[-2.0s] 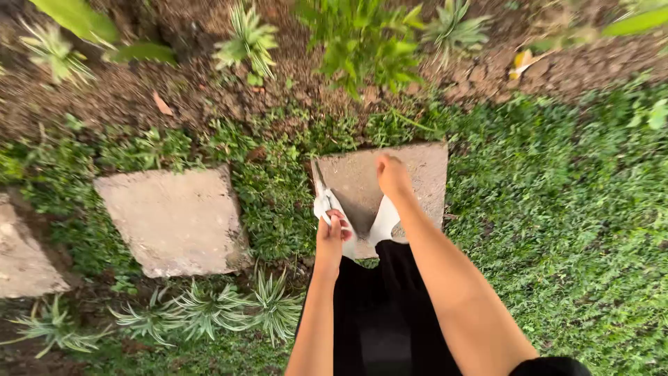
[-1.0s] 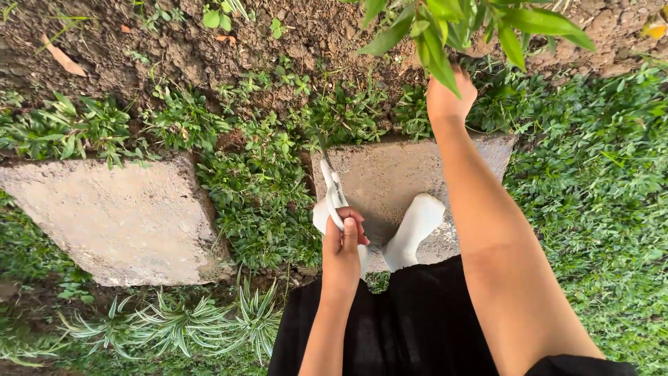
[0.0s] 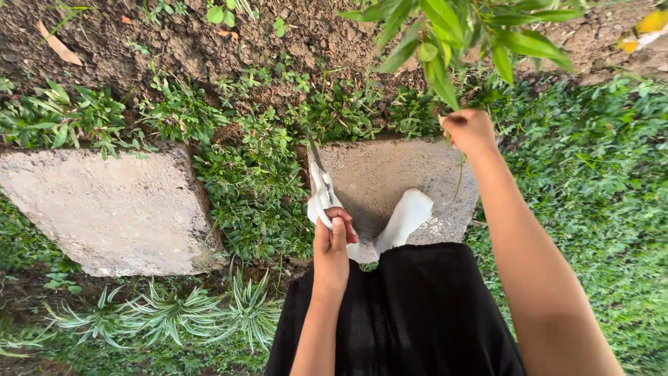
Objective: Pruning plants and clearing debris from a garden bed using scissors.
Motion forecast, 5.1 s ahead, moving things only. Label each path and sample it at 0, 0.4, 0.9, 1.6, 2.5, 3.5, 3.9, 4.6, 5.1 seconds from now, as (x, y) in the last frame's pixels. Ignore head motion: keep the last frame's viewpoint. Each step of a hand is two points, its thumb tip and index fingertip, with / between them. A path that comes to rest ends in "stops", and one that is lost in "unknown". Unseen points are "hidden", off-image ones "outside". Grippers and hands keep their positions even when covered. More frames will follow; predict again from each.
white-handled garden scissors: (322, 188) (250, 235) (249, 202) (230, 221) outside outside outside outside outside
long green grass stalk: (460, 167) (296, 191) (241, 190) (241, 190) hidden hidden hidden hidden hidden
left hand: (340, 219)/(348, 218) (281, 266)/(288, 262) (271, 237)/(280, 232) (255, 247)/(265, 241) outside outside outside outside outside
right hand: (441, 122)/(443, 122) (309, 170)/(318, 173) (317, 83)/(321, 71) (314, 139)/(295, 122) outside outside outside outside outside

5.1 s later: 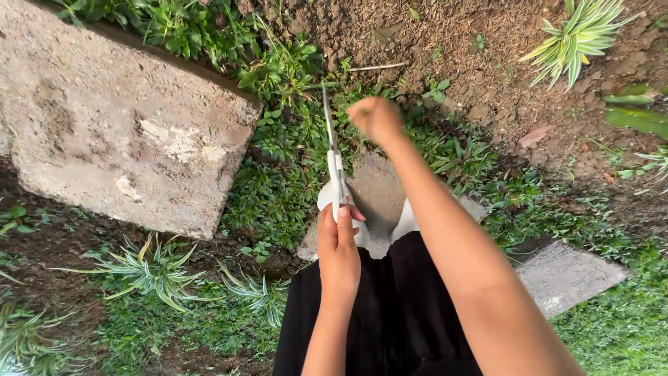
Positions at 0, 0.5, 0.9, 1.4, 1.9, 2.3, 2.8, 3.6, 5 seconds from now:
white-handled garden scissors: (336, 169) (329, 159) (320, 159) (308, 162) (325, 161) (340, 162) (345, 158) (347, 155) (370, 153)
left hand: (343, 209)/(356, 213) (339, 202)/(350, 199) (334, 201)/(348, 204) (325, 206)/(338, 197) (335, 206)/(349, 200) (347, 205)/(360, 199) (353, 201)/(369, 205) (355, 199)/(369, 199) (377, 197)/(389, 195)
right hand: (346, 118)/(352, 110) (340, 68)/(356, 55) (346, 70)/(345, 68) (325, 160)/(322, 117) (426, 73)/(442, 64) (430, 77)/(433, 79) (427, 54)/(446, 43) (388, 114)/(387, 106) outside

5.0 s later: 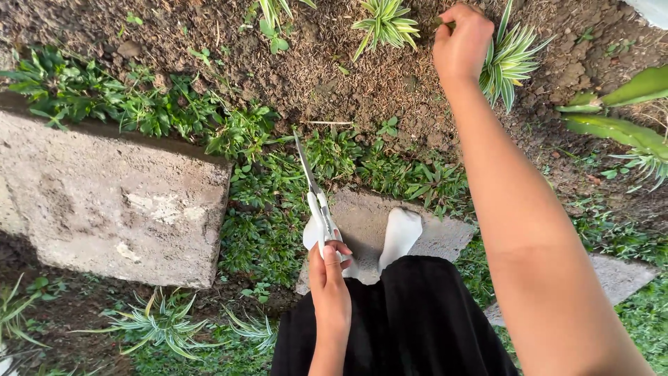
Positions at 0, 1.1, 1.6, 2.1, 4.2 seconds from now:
white-handled garden scissors: (317, 206) (320, 202) (322, 200) (328, 200) (250, 218)
left hand: (326, 248)/(342, 241) (330, 246)/(344, 240) (334, 242)/(349, 242) (339, 243)/(355, 245) (268, 259)/(290, 255)

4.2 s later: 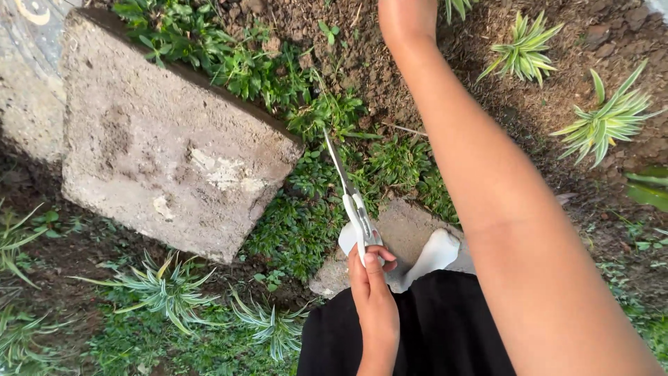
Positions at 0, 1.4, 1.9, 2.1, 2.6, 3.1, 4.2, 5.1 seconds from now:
white-handled garden scissors: (354, 208) (323, 205) (319, 207) (323, 204) (324, 222) (393, 276) (493, 268) (475, 268)
left hand: (368, 254)/(386, 256) (337, 250)/(361, 253) (335, 251)/(359, 250) (338, 251)/(363, 252) (340, 266)/(362, 264) (399, 321)/(419, 322) (496, 319)/(496, 314) (485, 331)/(490, 330)

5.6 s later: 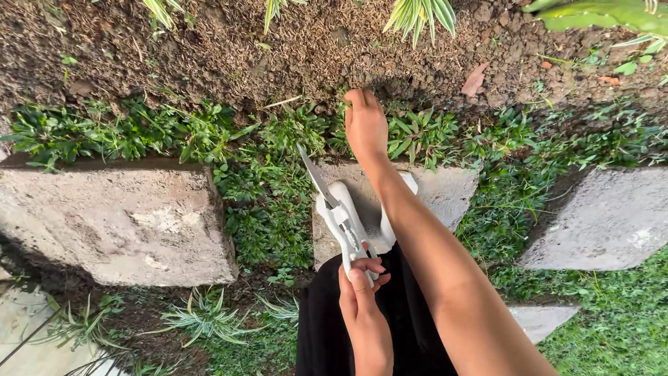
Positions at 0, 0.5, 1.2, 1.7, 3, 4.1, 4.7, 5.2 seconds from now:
small broad-leaved weed: (343, 100) (346, 95) (351, 87) hidden hidden hidden hidden hidden
left hand: (354, 268)/(375, 261) (348, 270)/(373, 268) (352, 269)/(379, 269) (353, 270)/(380, 269) (353, 275)/(383, 275) (346, 271)/(377, 269) (353, 266)/(381, 265) (356, 266)/(383, 267)
right hand: (348, 108)/(350, 99) (347, 95)/(346, 92) (348, 90)/(349, 91) (363, 93)/(359, 98) (332, 89)/(337, 83) (328, 97)/(333, 97) (392, 101)/(406, 112) (386, 98)/(392, 104)

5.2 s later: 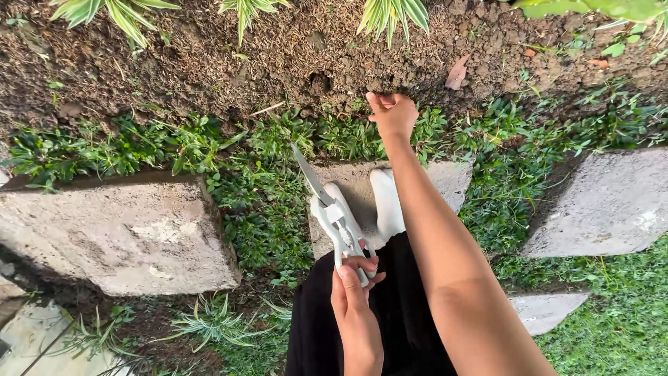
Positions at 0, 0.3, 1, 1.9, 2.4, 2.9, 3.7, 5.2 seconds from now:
right hand: (371, 95)/(377, 101) (367, 98)/(375, 105) (374, 101)/(376, 106) (361, 127)/(368, 135) (377, 107)/(378, 109) (361, 115)/(370, 108) (347, 146)/(351, 147) (373, 101)/(381, 104)

